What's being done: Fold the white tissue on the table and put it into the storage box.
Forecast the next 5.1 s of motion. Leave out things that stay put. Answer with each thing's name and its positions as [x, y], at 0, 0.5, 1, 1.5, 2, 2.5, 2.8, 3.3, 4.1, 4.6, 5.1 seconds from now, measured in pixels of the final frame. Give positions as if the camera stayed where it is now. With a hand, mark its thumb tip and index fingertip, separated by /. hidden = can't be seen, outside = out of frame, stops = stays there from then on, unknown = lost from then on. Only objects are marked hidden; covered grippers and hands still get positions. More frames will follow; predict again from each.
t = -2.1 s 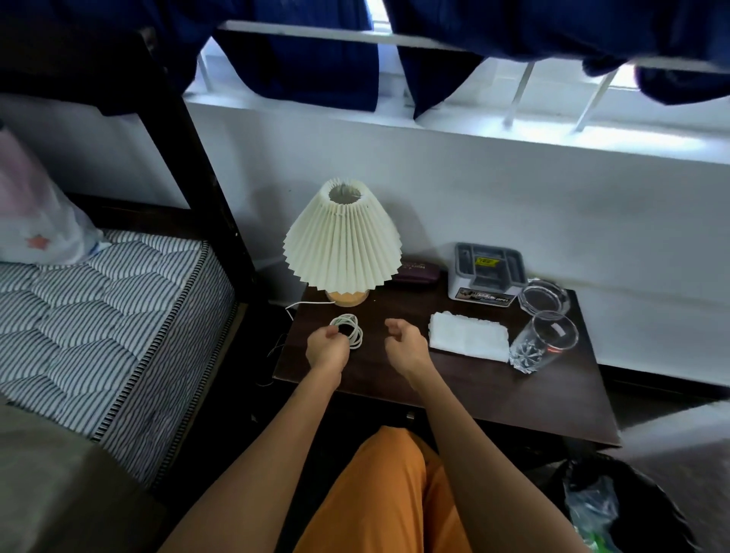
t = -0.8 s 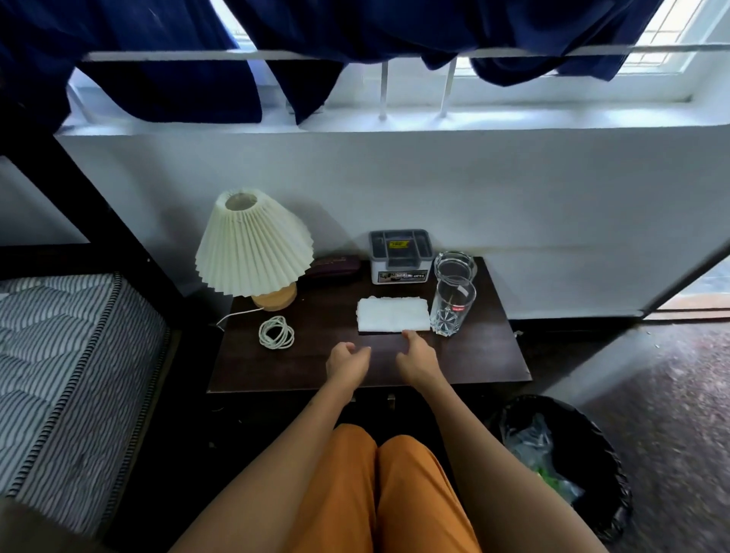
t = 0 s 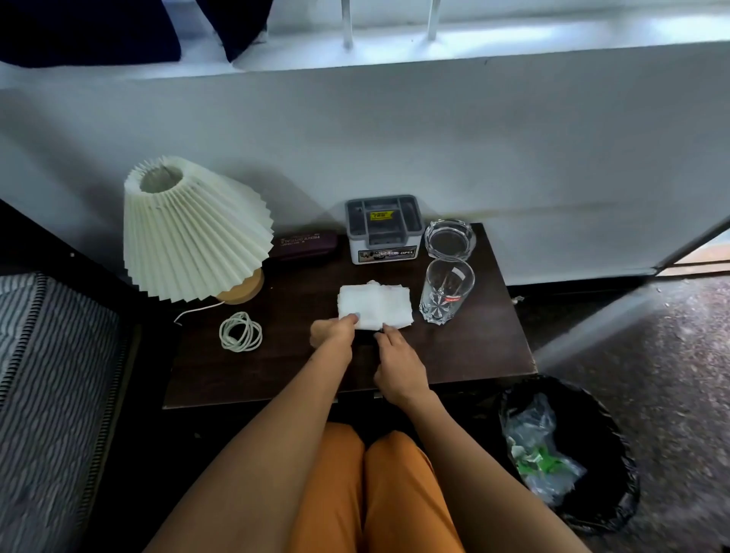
white tissue: [375, 306] [343, 301] [327, 293] [326, 294] [338, 296] [335, 293] [348, 299] [377, 277] [438, 200] [412, 194] [403, 200]
left hand: [359, 315]/[345, 324] [330, 308]/[329, 302] [321, 305]/[310, 289] [309, 320]/[289, 307] [327, 336]/[319, 318] [296, 301]/[340, 343] [290, 300]/[336, 329] [355, 314]/[355, 292] [402, 250]/[401, 216] [409, 234]/[404, 207] [392, 188]/[410, 202]
right hand: [383, 364]/[377, 328] [368, 320]/[363, 345] [336, 311]/[341, 318] [321, 330]/[340, 316] [345, 328]/[349, 313] [325, 316]/[325, 334] [360, 326]/[345, 324] [385, 298]/[382, 296] [448, 212]/[455, 203] [427, 205]/[425, 202] [405, 208]/[417, 198]

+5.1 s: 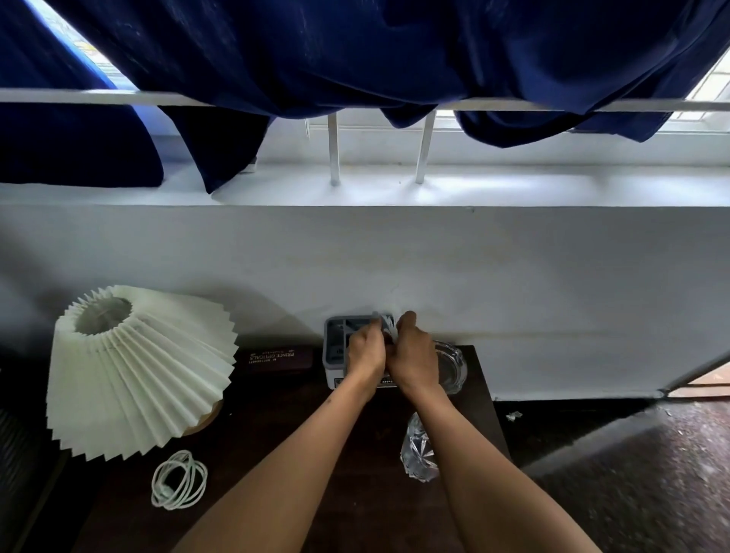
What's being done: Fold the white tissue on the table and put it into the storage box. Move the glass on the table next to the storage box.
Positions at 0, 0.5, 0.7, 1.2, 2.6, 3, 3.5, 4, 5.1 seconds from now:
white tissue: [388, 325] [392, 326] [392, 328] [397, 343] stops
clear drinking glass: [419, 449] [419, 449] [419, 449] [419, 449] [432, 455] [433, 449] [455, 398] [452, 353] [444, 353]
left hand: [375, 315]/[394, 333] [372, 302]/[397, 332] [371, 304]/[393, 337] [384, 320]/[404, 356] [412, 433]/[414, 423] [410, 431]/[410, 416] [429, 395]/[429, 375] [425, 364]/[428, 337] [394, 378]/[403, 357]
right hand: [389, 337]/[402, 325] [402, 331]/[406, 329] [406, 340]/[403, 341] [412, 353]/[406, 349] [412, 475]/[448, 436] [409, 455]/[448, 438] [431, 410]/[477, 388] [428, 358]/[469, 346] [429, 366]/[467, 355]

